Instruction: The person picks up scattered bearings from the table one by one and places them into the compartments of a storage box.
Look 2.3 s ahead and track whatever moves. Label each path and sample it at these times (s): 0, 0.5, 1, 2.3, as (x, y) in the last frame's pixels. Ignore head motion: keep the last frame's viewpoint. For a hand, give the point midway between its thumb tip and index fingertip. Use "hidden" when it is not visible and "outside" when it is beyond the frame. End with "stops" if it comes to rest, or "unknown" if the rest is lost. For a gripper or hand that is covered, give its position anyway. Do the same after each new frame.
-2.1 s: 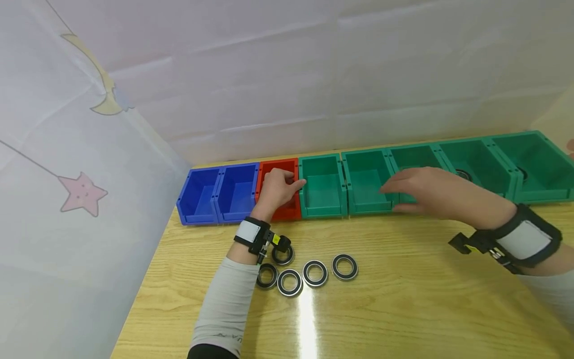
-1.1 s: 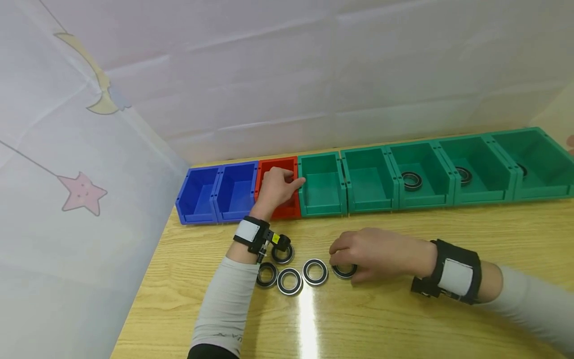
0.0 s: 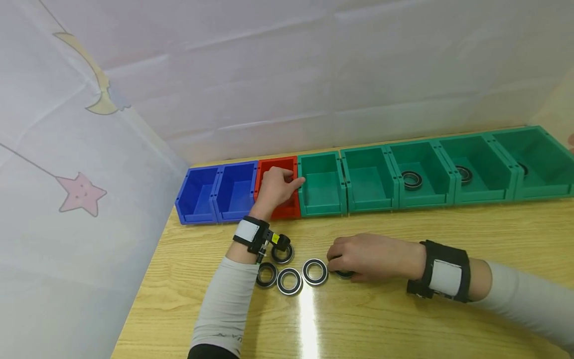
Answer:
black and silver ball bearing: (344, 270) (345, 271) (346, 266) (357, 227)
right hand: (348, 277) (348, 276) (350, 271) (358, 234)

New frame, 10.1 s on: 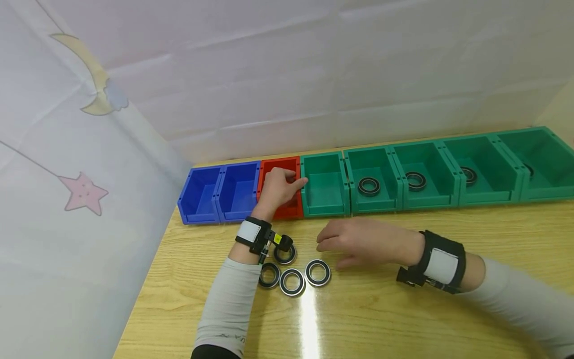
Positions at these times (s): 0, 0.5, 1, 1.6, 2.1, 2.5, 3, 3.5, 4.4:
black and silver ball bearing: (318, 273) (318, 272) (318, 273) (318, 273) (318, 274) (319, 274) (322, 274) (323, 269) (326, 245)
right hand: (333, 262) (324, 285) (323, 286) (321, 284) (321, 283) (323, 284) (327, 283) (328, 278) (332, 253)

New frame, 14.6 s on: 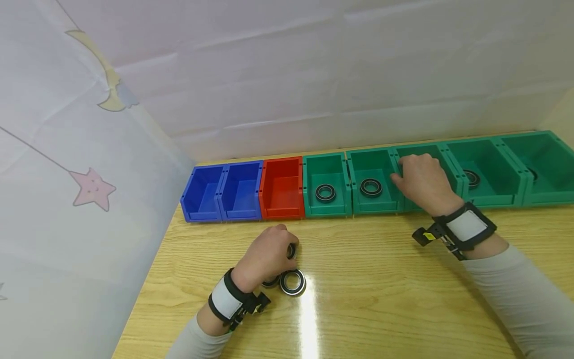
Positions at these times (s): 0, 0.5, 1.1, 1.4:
black and silver ball bearing: (288, 249) (286, 235) (284, 208) (284, 191)
left hand: (299, 262) (299, 242) (300, 216) (300, 200)

